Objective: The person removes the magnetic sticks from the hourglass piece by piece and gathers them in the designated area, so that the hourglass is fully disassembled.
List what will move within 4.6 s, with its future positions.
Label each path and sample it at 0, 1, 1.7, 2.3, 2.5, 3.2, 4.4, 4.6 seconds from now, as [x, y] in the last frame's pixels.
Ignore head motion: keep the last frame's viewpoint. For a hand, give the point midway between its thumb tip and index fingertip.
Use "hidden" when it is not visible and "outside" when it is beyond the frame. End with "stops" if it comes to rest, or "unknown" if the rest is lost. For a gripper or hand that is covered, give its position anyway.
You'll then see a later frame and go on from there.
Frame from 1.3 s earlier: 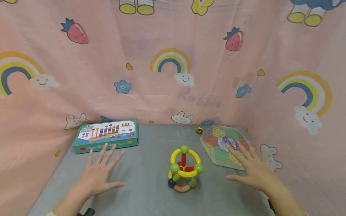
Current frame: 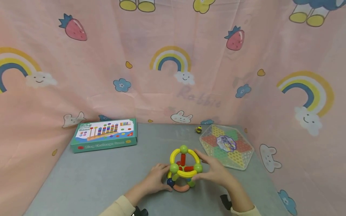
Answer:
yellow curved magnetic stick: [174, 154] [176, 154] [175, 155] [176, 151] [175, 151] [172, 141] [132, 156] [127, 162]
left hand: [179, 177] [185, 145] [186, 149] [184, 153] [183, 151] [180, 141] [141, 156] [137, 162]

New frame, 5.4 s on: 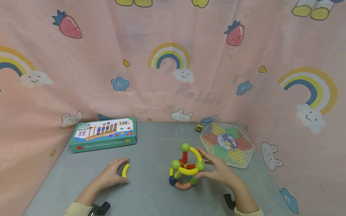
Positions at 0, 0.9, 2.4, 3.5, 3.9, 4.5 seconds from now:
green magnetic ball: [176, 164] [176, 164] [175, 165] [173, 164] [166, 151] [137, 147]
left hand: [136, 169] [170, 160] [186, 166] [185, 163] [177, 150] [145, 146]

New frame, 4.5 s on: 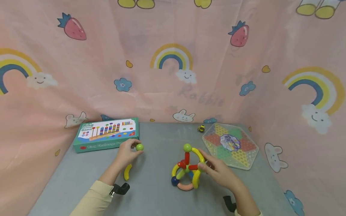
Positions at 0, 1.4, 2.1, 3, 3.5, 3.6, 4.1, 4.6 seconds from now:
yellow curved magnetic stick: [196, 179] [196, 179] [193, 178] [184, 176] [185, 174] [185, 174] [185, 174] [176, 166]
green magnetic ball: [202, 167] [202, 167] [202, 167] [195, 172] stops
yellow curved magnetic stick: [198, 154] [198, 154] [200, 155] [203, 162] stops
left hand: [148, 147] [167, 156] [183, 173] [177, 155] [195, 172] [196, 173] [195, 173] [184, 152]

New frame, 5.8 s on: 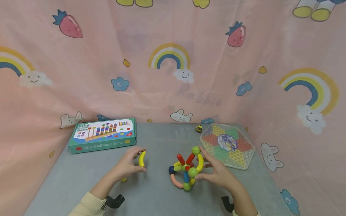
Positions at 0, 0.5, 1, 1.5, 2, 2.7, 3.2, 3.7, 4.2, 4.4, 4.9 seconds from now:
yellow curved magnetic stick: [142, 158] [129, 168] [128, 172] stops
left hand: [153, 159] [140, 169] [139, 172] [155, 165] [175, 172] [180, 169] [180, 164] [188, 165] [200, 175] [201, 176] [199, 173]

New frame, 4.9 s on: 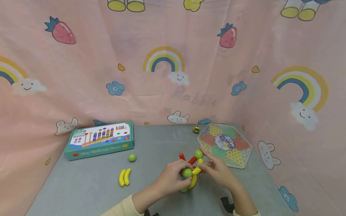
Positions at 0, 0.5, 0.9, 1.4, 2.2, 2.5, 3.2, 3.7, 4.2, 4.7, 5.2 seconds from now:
green magnetic ball: [187, 173] [186, 173] [183, 168] [158, 149] [140, 153] [139, 156] stops
yellow curved magnetic stick: [198, 168] [198, 168] [198, 169] [198, 169] [197, 169] [197, 169] [198, 169] [198, 169] [198, 169] [191, 173] [191, 171]
left hand: [197, 173] [197, 173] [194, 166] [167, 149] [148, 152] [148, 155] [170, 160] [184, 175] [186, 175] [180, 170] [184, 165]

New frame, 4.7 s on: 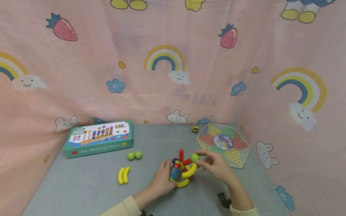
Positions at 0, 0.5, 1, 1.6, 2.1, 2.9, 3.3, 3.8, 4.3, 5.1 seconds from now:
yellow curved magnetic stick: [190, 172] [190, 170] [190, 168] [190, 168] [184, 161] [158, 156] [145, 159] [134, 171] [130, 173] [130, 174]
left hand: [179, 169] [183, 164] [193, 168] [195, 169] [189, 161] [165, 150] [155, 158] [144, 170] [140, 173] [171, 170]

